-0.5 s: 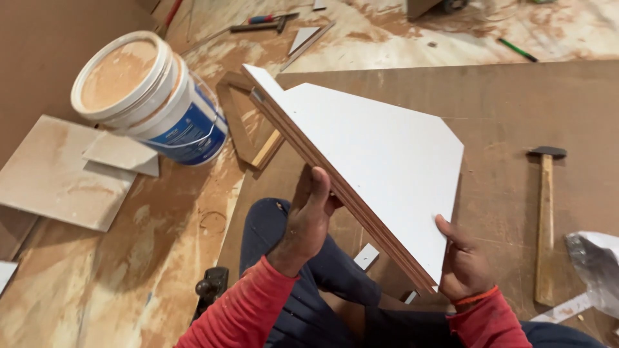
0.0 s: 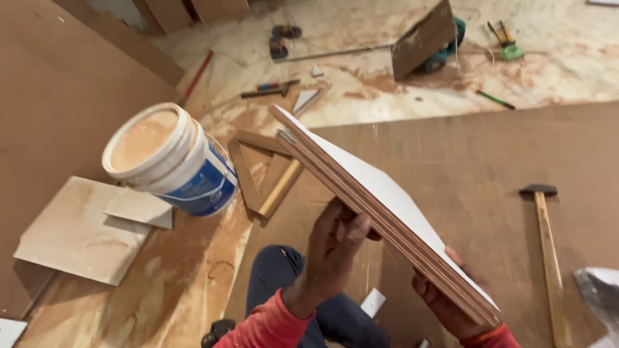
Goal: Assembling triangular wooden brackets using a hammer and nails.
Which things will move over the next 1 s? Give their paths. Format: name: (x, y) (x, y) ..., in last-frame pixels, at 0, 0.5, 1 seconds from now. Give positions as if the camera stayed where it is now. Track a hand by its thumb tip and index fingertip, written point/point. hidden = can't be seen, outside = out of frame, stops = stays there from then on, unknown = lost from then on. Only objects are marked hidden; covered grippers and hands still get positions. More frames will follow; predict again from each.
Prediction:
stack of white laminated plywood panels: (382, 211) (364, 201) (415, 180)
left hand: (361, 217)/(374, 202) (370, 201)/(363, 190) (383, 216)/(379, 193)
right hand: (456, 249)/(429, 244) (428, 251)/(398, 261) (439, 256)/(425, 241)

